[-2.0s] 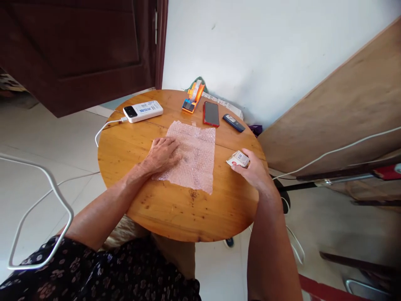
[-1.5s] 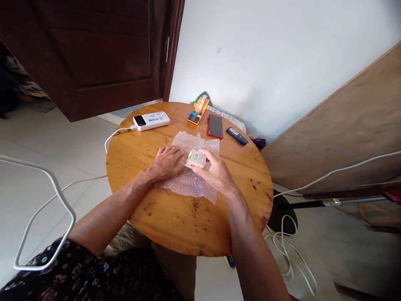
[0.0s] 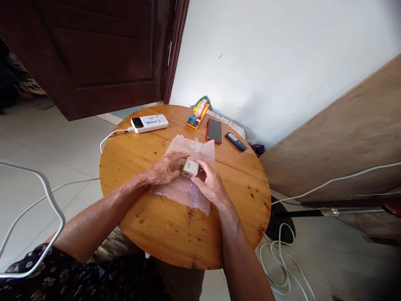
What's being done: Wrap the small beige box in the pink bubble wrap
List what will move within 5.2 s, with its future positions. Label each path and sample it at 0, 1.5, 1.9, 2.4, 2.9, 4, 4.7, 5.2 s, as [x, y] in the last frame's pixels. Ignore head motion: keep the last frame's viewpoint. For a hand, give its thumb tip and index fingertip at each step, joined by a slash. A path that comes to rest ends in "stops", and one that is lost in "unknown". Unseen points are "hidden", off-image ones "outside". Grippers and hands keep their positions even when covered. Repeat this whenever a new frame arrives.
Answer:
pink bubble wrap sheet: [188, 175] [193, 161] [191, 161] [191, 161] [193, 166] [189, 162] stops
left hand: [177, 172]/[191, 157] [186, 165]/[186, 161] [186, 167]/[186, 162] [184, 168]/[186, 166] [188, 172]/[187, 167] [173, 165]/[178, 162] [170, 161]/[160, 164] [174, 165]/[170, 166]
right hand: [194, 176]/[192, 161] [202, 180]/[198, 183] [206, 169]/[200, 170] [204, 171]/[200, 166] [206, 173]/[201, 173] [189, 178]/[185, 171] stops

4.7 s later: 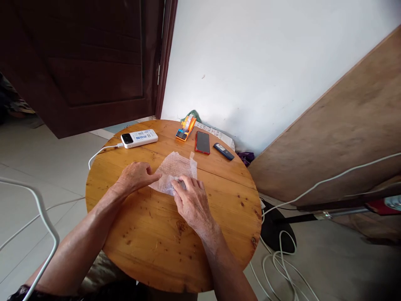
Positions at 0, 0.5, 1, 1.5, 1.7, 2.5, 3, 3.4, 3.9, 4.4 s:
pink bubble wrap sheet: [175, 173] [176, 172] [185, 170] [187, 173] [189, 177] [191, 179] [190, 179] [187, 179] [185, 176] [184, 175]
left hand: [159, 173]/[149, 177] [162, 178]/[158, 179] [176, 183]/[175, 183] [174, 190]/[181, 189] [173, 191]/[181, 190] [177, 194]/[182, 194] [178, 195]/[182, 194] [178, 195]/[184, 195] [178, 195]/[186, 194] [181, 194]/[184, 194]
right hand: [176, 190]/[171, 183] [177, 190]/[171, 183] [178, 191]/[174, 180] [186, 195]/[182, 177] [194, 193]/[190, 178] [200, 187]/[203, 182] [197, 186]/[202, 170] [188, 181]/[194, 168] [188, 193]/[186, 174] [187, 194]/[185, 174]

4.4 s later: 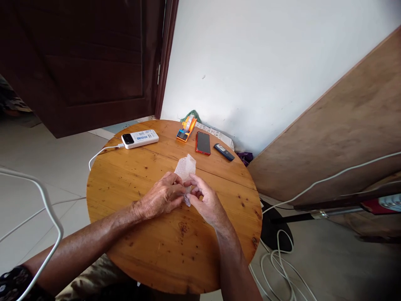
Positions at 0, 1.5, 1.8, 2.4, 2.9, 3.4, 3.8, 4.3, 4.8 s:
left hand: [183, 196]/[186, 195] [175, 196]/[185, 195] [177, 196]/[185, 196] [180, 196]/[189, 184] [188, 192]/[187, 184] [181, 191]/[188, 183] [184, 192]/[188, 183] [180, 191]/[187, 185] [182, 190]/[185, 190]
right hand: [189, 195]/[186, 175] [190, 198]/[188, 196] [194, 191]/[192, 194] [193, 192]/[185, 184] [193, 194]/[187, 173] [192, 194]/[186, 174] [192, 193]/[186, 175] [197, 190]/[190, 183] [192, 197]/[190, 195]

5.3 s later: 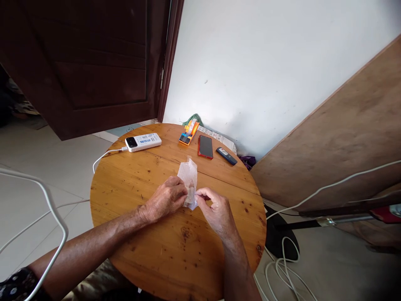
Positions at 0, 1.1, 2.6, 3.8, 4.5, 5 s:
right hand: [198, 195]/[196, 200] [192, 198]/[189, 189] [198, 198]/[193, 200] [194, 201]/[189, 203] stops

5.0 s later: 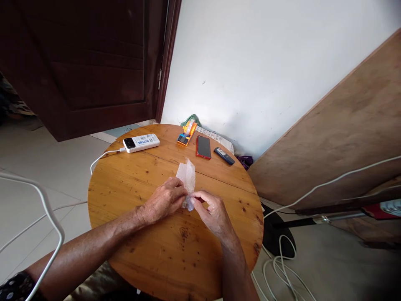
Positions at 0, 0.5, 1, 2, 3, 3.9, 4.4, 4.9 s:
pink bubble wrap sheet: [187, 182] [188, 183] [188, 183] [187, 183] [188, 183] [187, 183] [191, 185] [187, 198]
left hand: [184, 196]/[188, 199] [184, 196]/[188, 199] [184, 196]/[187, 199] [183, 196]/[188, 198] [183, 197]/[187, 200] [183, 196]/[187, 199] [182, 195]/[186, 196] [179, 197]/[186, 182]
right hand: [194, 198]/[188, 201] [195, 196]/[189, 197] [196, 195]/[191, 195] [198, 193]/[193, 192] [197, 195]/[192, 190] [194, 178]/[194, 180] [192, 187]/[188, 188] [195, 202]/[187, 192]

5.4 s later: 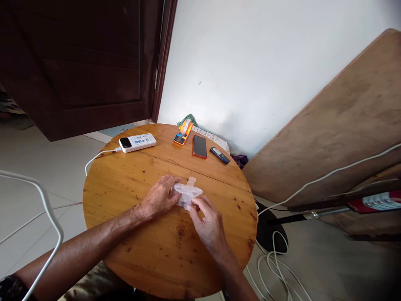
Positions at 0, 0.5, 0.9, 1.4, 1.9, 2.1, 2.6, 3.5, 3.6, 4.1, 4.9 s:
pink bubble wrap sheet: [187, 194] [186, 190] [184, 187] [182, 193] [180, 205] [178, 204] [178, 201] [176, 203] [176, 203] [178, 199] [180, 199]
left hand: [176, 194]/[182, 181] [177, 194]/[182, 175] [178, 194]/[183, 179] [176, 193]/[180, 175] [175, 198]/[179, 192] [168, 204]/[180, 192] [178, 195]/[177, 197] [185, 196]/[183, 196] [185, 195]/[183, 196] [182, 197]/[183, 180] [180, 198]/[184, 180]
right hand: [192, 206]/[189, 205] [185, 201]/[178, 201] [191, 217]/[181, 205] [192, 188]/[187, 189] [188, 210]/[181, 201] [189, 207]/[180, 200] [180, 215]/[182, 203] [185, 200]/[180, 192] [185, 199]/[180, 192] [188, 194]/[181, 190] [185, 181]/[181, 189]

